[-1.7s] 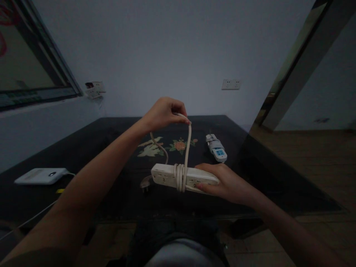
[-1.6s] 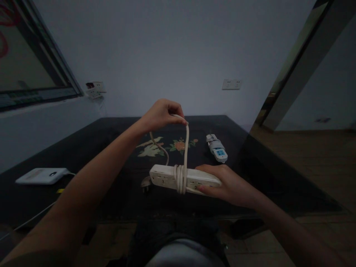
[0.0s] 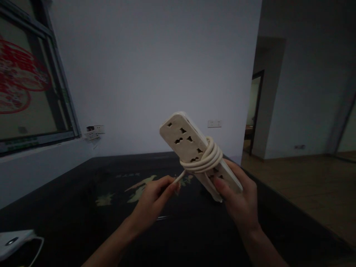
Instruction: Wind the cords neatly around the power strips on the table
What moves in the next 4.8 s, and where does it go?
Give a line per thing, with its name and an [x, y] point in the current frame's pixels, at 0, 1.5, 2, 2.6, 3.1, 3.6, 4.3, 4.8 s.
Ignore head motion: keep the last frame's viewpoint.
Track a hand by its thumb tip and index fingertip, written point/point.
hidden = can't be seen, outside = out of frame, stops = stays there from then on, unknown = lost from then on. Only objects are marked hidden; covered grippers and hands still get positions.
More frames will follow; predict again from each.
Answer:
cream power strip with cord: [202, 157] [224, 163] [187, 204] [169, 234] [169, 233] [188, 175] [201, 165] [200, 169]
right hand: [213, 177]/[212, 163] [232, 173]/[231, 169] [198, 209]/[195, 206] [184, 242]/[179, 233] [189, 246]/[183, 231] [199, 191]/[196, 177] [207, 178]/[209, 168] [206, 180]/[207, 171]

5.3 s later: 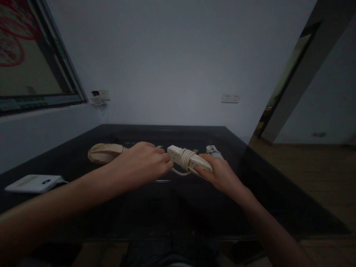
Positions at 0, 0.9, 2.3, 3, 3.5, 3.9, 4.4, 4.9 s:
cream power strip with cord: [188, 159] [168, 203] [173, 171] [178, 161] [179, 158] [178, 162] [175, 169] [168, 183]
left hand: [164, 164]/[164, 171] [176, 177]/[170, 177] unknown
right hand: [196, 168]/[195, 163] [182, 210]/[179, 202] [186, 184]/[185, 170] [188, 173]/[188, 164] [188, 171]/[188, 162] [186, 174]/[187, 165] [183, 176]/[183, 169] [178, 190]/[175, 184]

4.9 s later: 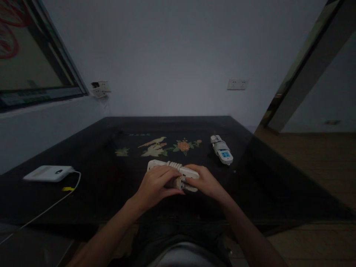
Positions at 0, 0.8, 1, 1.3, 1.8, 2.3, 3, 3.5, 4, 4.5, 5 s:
cream power strip with cord: [173, 171] [174, 181] [176, 176] [178, 180] [188, 176] [184, 186] [184, 190] [184, 189] [181, 187] [182, 188] [185, 193]
left hand: [183, 194]/[183, 177] [180, 160]/[184, 154] [178, 150]/[182, 155] [181, 155]/[183, 155] [187, 176]/[186, 163] [189, 198]/[176, 169] [189, 202]/[176, 172] [187, 199]/[175, 171] [183, 194]/[173, 172] [183, 196]/[175, 173] [187, 204]/[177, 174]
right hand: [183, 179]/[180, 173] [194, 161]/[191, 146] [185, 177]/[186, 156] [177, 179]/[177, 158] [186, 171]/[197, 151] [188, 177]/[190, 157] [194, 174]/[196, 160] [201, 175]/[205, 158] [206, 173]/[202, 162] [216, 168]/[215, 161] [205, 173]/[196, 169]

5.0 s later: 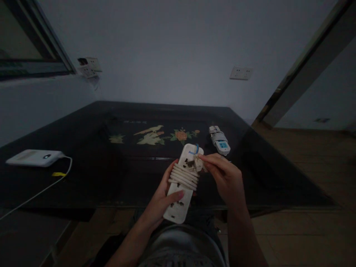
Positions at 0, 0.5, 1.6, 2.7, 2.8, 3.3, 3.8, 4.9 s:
cream power strip with cord: [184, 181] [185, 183] [183, 181] [176, 176] [177, 176] [175, 174] [175, 176] [175, 172]
left hand: [185, 191]/[175, 162] [187, 193]/[177, 164] [186, 190]/[176, 162] [185, 187]/[167, 160] [184, 186]/[168, 159] [181, 184]/[165, 159] [182, 184]/[165, 160] [167, 166]/[173, 162]
right hand: [205, 162]/[196, 157] [201, 165]/[190, 162] [194, 162]/[187, 162] [170, 178]/[177, 155] [171, 178]/[177, 156] [173, 177]/[177, 152] [175, 178]/[177, 154] [190, 183]/[198, 158]

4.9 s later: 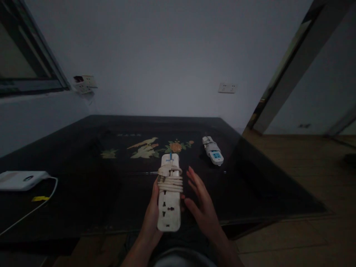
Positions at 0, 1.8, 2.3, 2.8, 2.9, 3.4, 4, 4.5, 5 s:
cream power strip with cord: [170, 188] [200, 152] [200, 150] [201, 151] [202, 150] [198, 152] stops
left hand: [160, 183]/[167, 177] [201, 155]/[199, 149] [199, 153]/[196, 146] unknown
right hand: [184, 200]/[191, 172] [201, 168]/[200, 157] [203, 166]/[201, 155] [206, 164]/[203, 158] [204, 161]/[200, 158] [164, 166]/[167, 180] [165, 169]/[165, 184] stops

